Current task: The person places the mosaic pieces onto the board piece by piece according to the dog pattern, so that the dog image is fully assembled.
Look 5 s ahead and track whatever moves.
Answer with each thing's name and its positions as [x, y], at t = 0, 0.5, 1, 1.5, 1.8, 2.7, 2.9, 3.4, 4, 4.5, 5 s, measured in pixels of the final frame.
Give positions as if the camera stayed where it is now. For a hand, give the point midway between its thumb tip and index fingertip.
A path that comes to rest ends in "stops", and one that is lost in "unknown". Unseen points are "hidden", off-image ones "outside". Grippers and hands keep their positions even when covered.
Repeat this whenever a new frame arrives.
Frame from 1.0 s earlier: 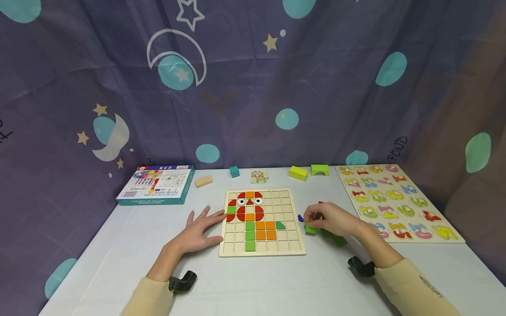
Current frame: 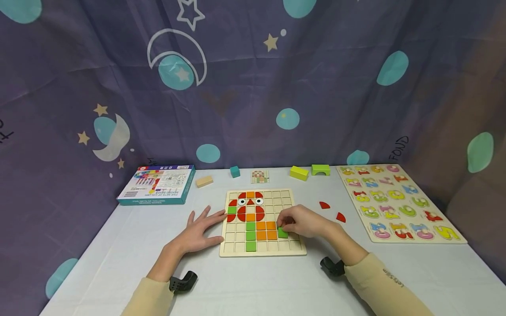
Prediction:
green square tile: [328, 235] [328, 235] [328, 235] [328, 235] [328, 235] [328, 233] [328, 232] [320, 231] [293, 236] [283, 243] [285, 246]
right hand: [288, 231] [287, 235] [294, 230] [314, 223] [323, 225] [331, 237] [331, 237] [324, 229] [298, 235] [288, 242] [287, 247]

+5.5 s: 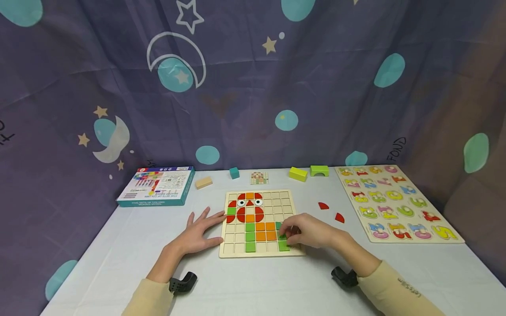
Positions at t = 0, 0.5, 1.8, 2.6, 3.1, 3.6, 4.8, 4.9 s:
red quarter-circle tile: [323, 206] hidden [322, 203] [307, 200] [282, 199] [273, 198] [266, 201] [267, 202]
right hand: [291, 241] [313, 210] [327, 205] [312, 199] [289, 197] [279, 196] stops

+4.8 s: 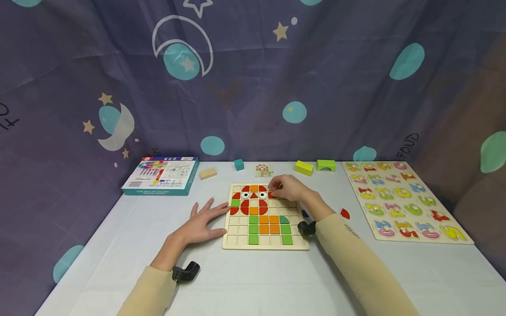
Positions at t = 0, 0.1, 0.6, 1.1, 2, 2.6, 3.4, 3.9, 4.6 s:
green square tile: [344, 237] [344, 237] [344, 237] [344, 237] [344, 237] [344, 236] [307, 224] [287, 210] [274, 201]
right hand: [278, 193] [281, 192] [307, 193] [330, 202] [345, 227] [348, 241] [312, 222] [290, 208] [279, 199]

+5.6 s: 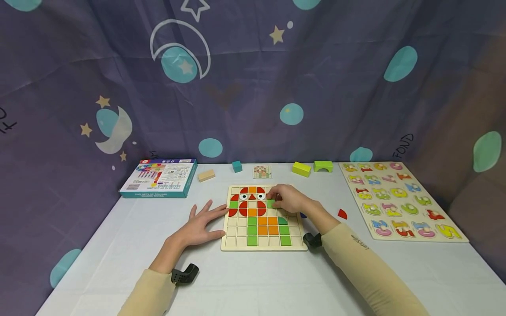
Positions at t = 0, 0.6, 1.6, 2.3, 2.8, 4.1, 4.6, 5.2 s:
red quarter-circle tile: [342, 214] [342, 214] [342, 214] [341, 213] [342, 214] [341, 214] [336, 217] [316, 211]
right hand: [277, 204] [278, 205] [328, 203] [347, 215] [347, 217] [345, 219] [342, 217] [322, 211]

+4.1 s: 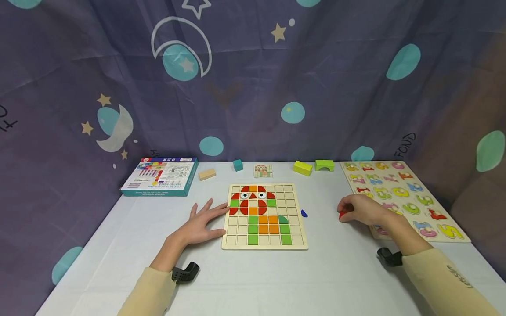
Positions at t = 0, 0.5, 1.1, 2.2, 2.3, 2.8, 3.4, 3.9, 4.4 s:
red quarter-circle tile: [342, 213] [337, 216] [317, 210] [280, 208] [279, 208] [273, 210] stops
right hand: [346, 219] [343, 217] [323, 210] [286, 207] [285, 207] [280, 208] [279, 211] [279, 211] [283, 209]

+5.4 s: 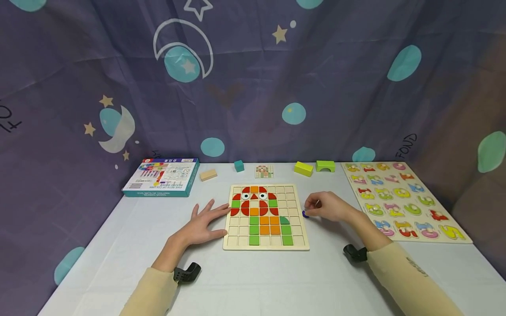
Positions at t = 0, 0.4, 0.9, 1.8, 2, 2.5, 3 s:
small blue mosaic piece: [304, 214] [305, 213] [305, 214] [296, 218] stops
right hand: [313, 212] [313, 216] [312, 217] [304, 222] stops

